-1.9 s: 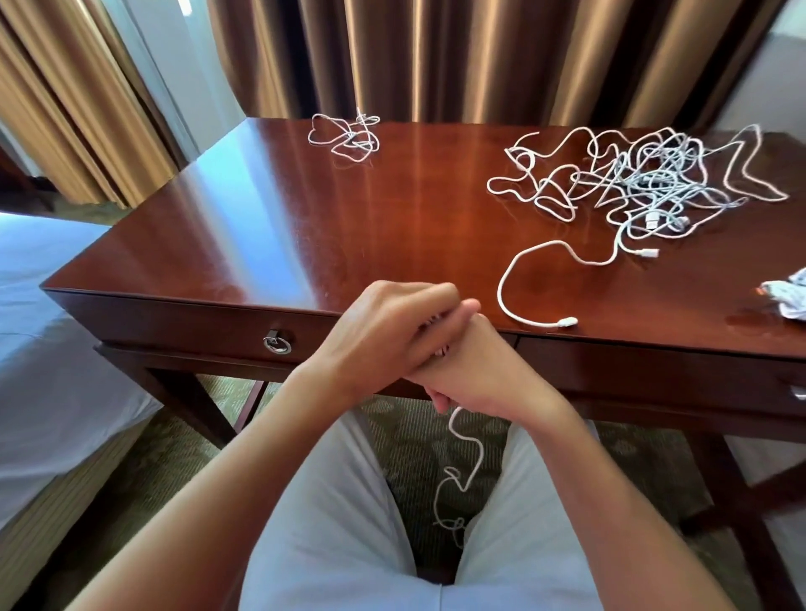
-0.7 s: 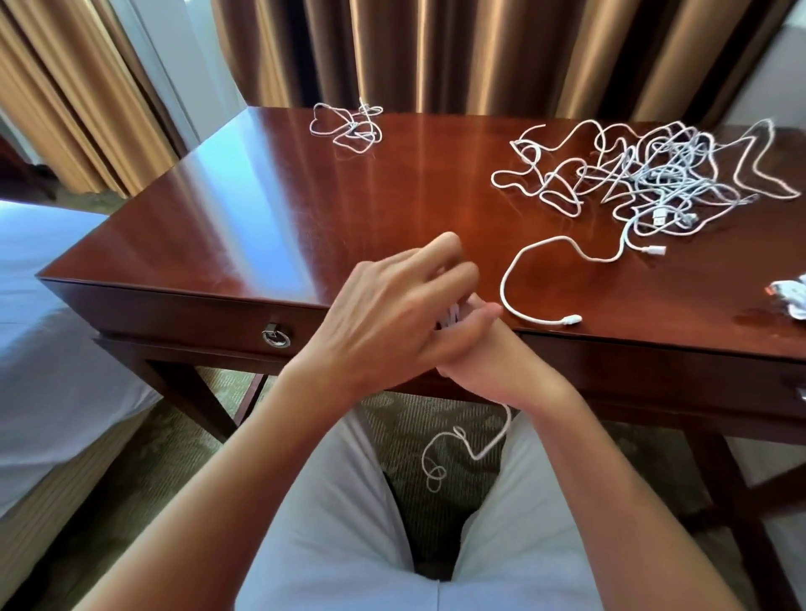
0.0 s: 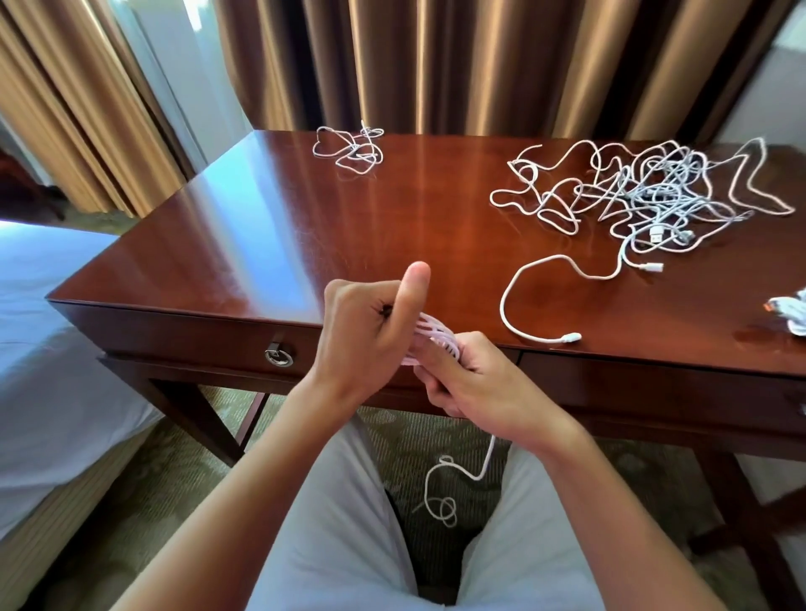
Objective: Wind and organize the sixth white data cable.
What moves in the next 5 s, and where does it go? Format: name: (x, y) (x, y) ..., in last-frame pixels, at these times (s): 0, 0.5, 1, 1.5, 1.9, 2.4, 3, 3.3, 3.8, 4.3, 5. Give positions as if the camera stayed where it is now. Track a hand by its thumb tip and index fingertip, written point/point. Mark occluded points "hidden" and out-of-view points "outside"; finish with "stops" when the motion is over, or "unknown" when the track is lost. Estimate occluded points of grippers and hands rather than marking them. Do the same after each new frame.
white data cable: (431, 340) (433, 349) (437, 345) (421, 319) (434, 373) (428, 343) (416, 332) (420, 373) (408, 333) (413, 354) (403, 351)
left hand: (416, 261)/(386, 335) (418, 275)/(398, 347) (428, 273)/(408, 346) (386, 253)/(401, 322) (430, 278)/(400, 350) (389, 253)/(404, 342) (378, 247)/(365, 313) (394, 273)/(399, 343) (348, 243)/(380, 307) (368, 252)/(404, 329) (380, 265)/(379, 331)
right hand: (409, 333)/(435, 387) (439, 303)/(425, 382) (451, 324)/(432, 374) (418, 344)/(410, 393) (416, 336)/(425, 344) (431, 306)/(413, 335) (395, 357)/(401, 404) (419, 325)/(423, 352) (385, 377)/(380, 394) (427, 328)/(416, 325) (408, 350)/(412, 383)

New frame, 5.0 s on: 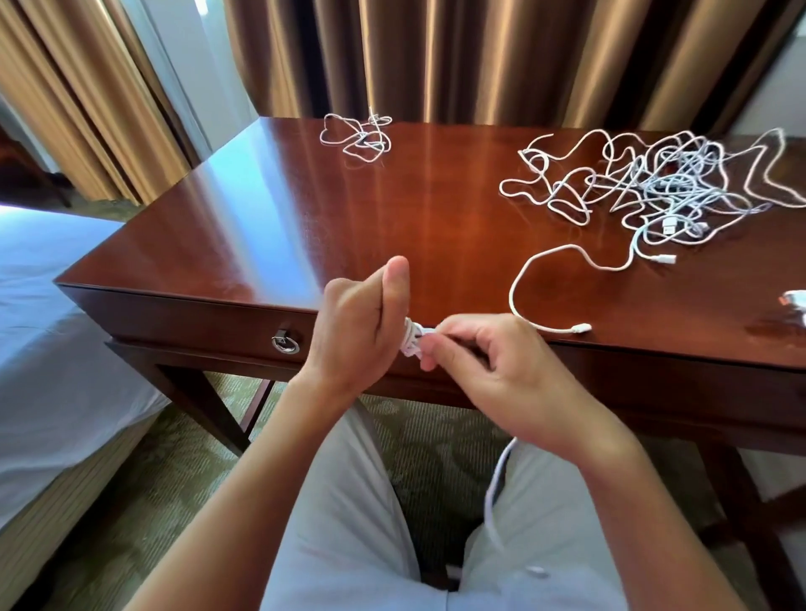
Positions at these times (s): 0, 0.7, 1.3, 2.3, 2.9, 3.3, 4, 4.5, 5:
white data cable: (413, 338) (415, 320) (438, 352) (425, 344) (422, 366) (399, 320) (398, 331) (416, 352) (436, 332)
left hand: (391, 250)/(389, 317) (336, 242)/(393, 302) (377, 256)/(426, 327) (361, 252)/(406, 323) (392, 252)/(413, 335) (323, 248)/(378, 305) (325, 250)/(383, 312) (382, 270)/(407, 331) (430, 326)/(446, 316)
right hand: (419, 336)/(422, 369) (396, 360)/(385, 377) (425, 332)/(425, 355) (417, 348)/(403, 369) (425, 332)/(438, 332) (384, 373)/(382, 389) (406, 348)/(390, 348) (420, 324)/(425, 359) (461, 304)/(466, 321)

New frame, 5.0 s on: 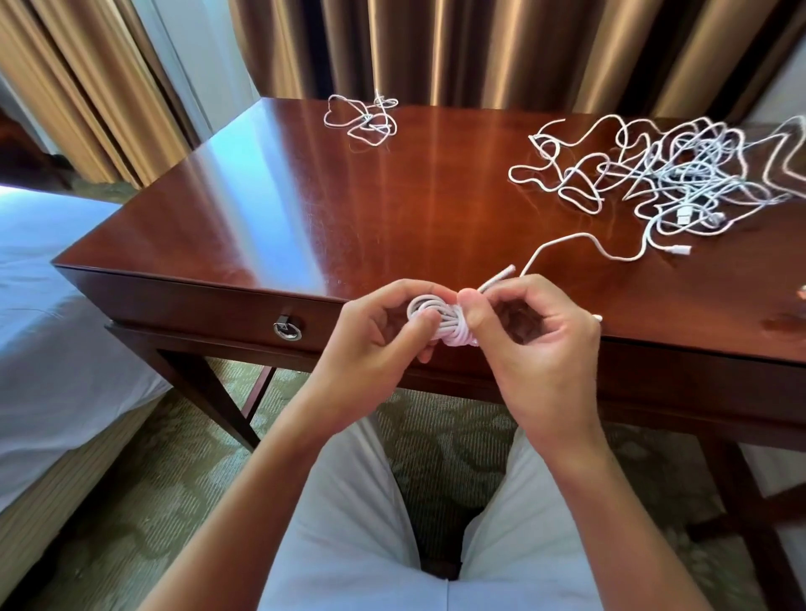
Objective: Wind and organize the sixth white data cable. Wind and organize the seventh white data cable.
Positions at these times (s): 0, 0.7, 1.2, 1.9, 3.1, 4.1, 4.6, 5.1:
white data cable: (443, 320) (436, 301) (450, 315) (485, 301) outside outside stops
left hand: (437, 314)/(454, 304) (434, 284)/(448, 273) (437, 271)/(457, 252) (439, 246)/(430, 248) outside outside outside (472, 176)/(470, 185)
right hand: (470, 291)/(475, 309) (456, 301)/(448, 287) (459, 298)/(452, 266) (507, 266)/(486, 268) outside outside outside (511, 172)/(507, 170)

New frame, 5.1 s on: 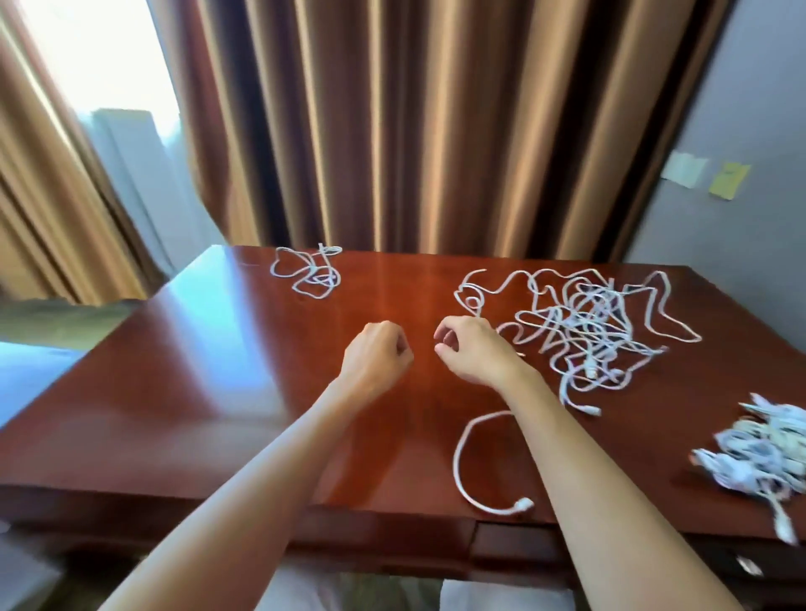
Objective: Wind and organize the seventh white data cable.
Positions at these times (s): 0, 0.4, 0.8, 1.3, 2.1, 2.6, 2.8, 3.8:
white data cable: (310, 271) (310, 271) (319, 279) (358, 342) (367, 357) (364, 325) (379, 323) (371, 391)
left hand: (404, 348)/(403, 354) (316, 321)/(318, 315) (324, 302)/(314, 313) (344, 373)/(337, 402) (333, 330)/(341, 333) (348, 229)/(362, 223) (372, 227)/(388, 229) (391, 290)/(374, 292)
right hand: (438, 344)/(435, 340) (333, 315)/(331, 292) (336, 294)/(341, 304) (413, 342)/(414, 336) (386, 361)/(396, 323) (379, 274)/(364, 294) (418, 236)/(397, 255) (396, 311)/(360, 330)

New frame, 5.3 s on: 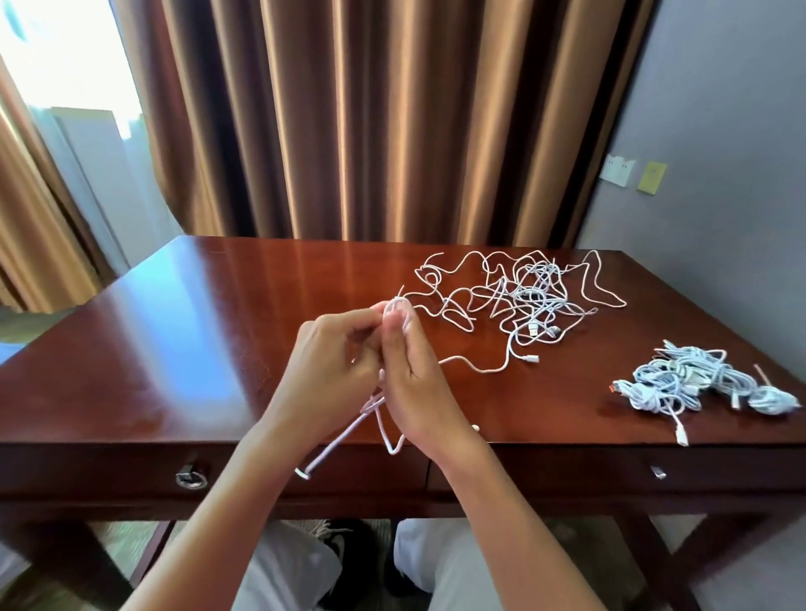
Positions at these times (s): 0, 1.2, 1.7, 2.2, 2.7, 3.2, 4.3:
white data cable: (378, 397) (417, 402) (431, 414) (416, 431) (388, 456) (386, 430) (378, 453)
left hand: (383, 326)/(402, 343) (359, 276)/(374, 287) (407, 311)/(428, 315) (337, 307)/(351, 314) (342, 332)/(362, 337) (328, 323)/(350, 333) (388, 355)/(389, 336)
right hand: (385, 310)/(359, 325) (403, 333)/(401, 370) (406, 327)/(400, 310) (389, 379)/(413, 352) (352, 346)/(368, 355) (357, 392)/(351, 362) (346, 372)/(342, 358)

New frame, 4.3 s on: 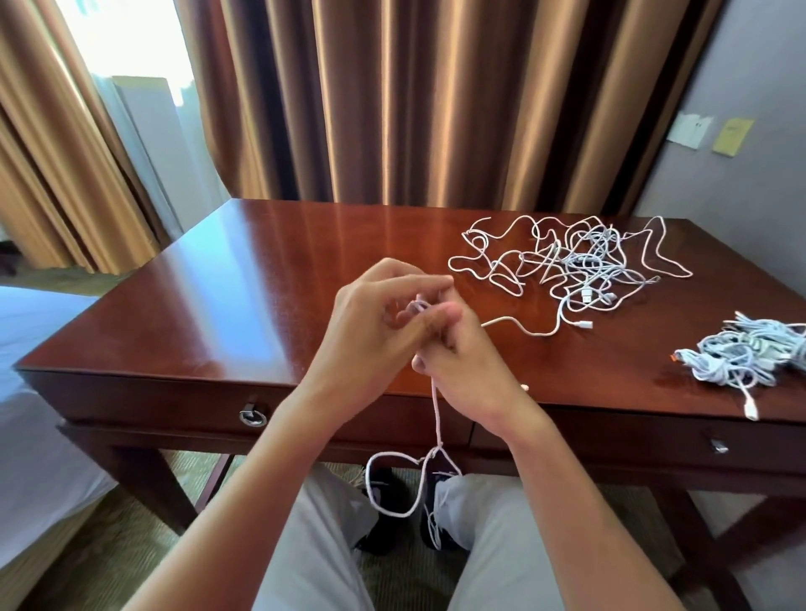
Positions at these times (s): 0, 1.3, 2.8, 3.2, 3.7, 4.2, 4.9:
white data cable: (435, 397) (429, 319) (394, 321) (417, 408) (418, 341) (425, 352) (395, 413)
left hand: (448, 302)/(449, 285) (335, 256)/(352, 277) (425, 320)/(433, 323) (408, 299)/(421, 284) (393, 309)/(403, 309) (397, 354)/(408, 351) (370, 409)/(386, 406)
right hand: (403, 320)/(401, 305) (446, 323)/(433, 353) (392, 313)/(397, 313) (405, 307)/(402, 346) (401, 340)/(391, 341) (409, 352)/(426, 318) (376, 422)/(377, 421)

